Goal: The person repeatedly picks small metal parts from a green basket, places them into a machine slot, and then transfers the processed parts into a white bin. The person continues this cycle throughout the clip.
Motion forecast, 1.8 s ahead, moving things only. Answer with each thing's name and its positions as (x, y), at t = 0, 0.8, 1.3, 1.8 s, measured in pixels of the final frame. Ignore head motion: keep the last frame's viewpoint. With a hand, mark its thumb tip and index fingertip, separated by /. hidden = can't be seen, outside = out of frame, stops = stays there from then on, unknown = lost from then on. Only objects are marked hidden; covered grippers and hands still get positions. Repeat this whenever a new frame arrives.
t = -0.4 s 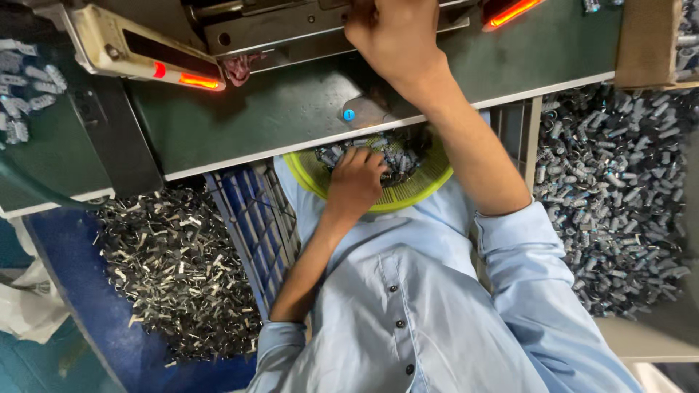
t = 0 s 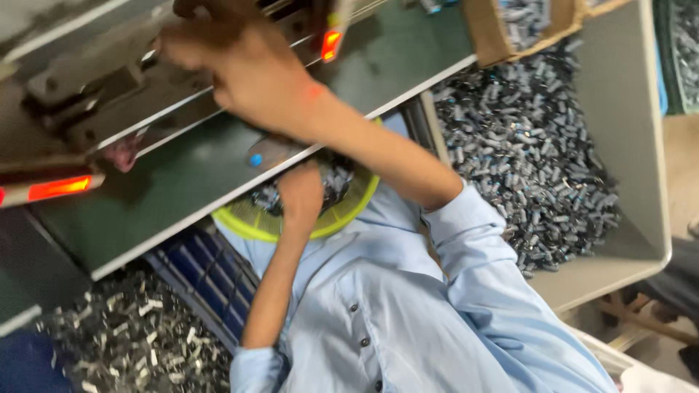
handful of small grey and black parts: hidden (290, 198) (263, 207) (263, 203)
left hand: (314, 166)/(313, 165) (278, 200)/(283, 190) (258, 208)/(255, 203) (259, 217)/(250, 211)
right hand: (232, 89)/(191, 58) (299, 203)/(299, 185) (279, 210)/(278, 201) (267, 212)/(272, 196)

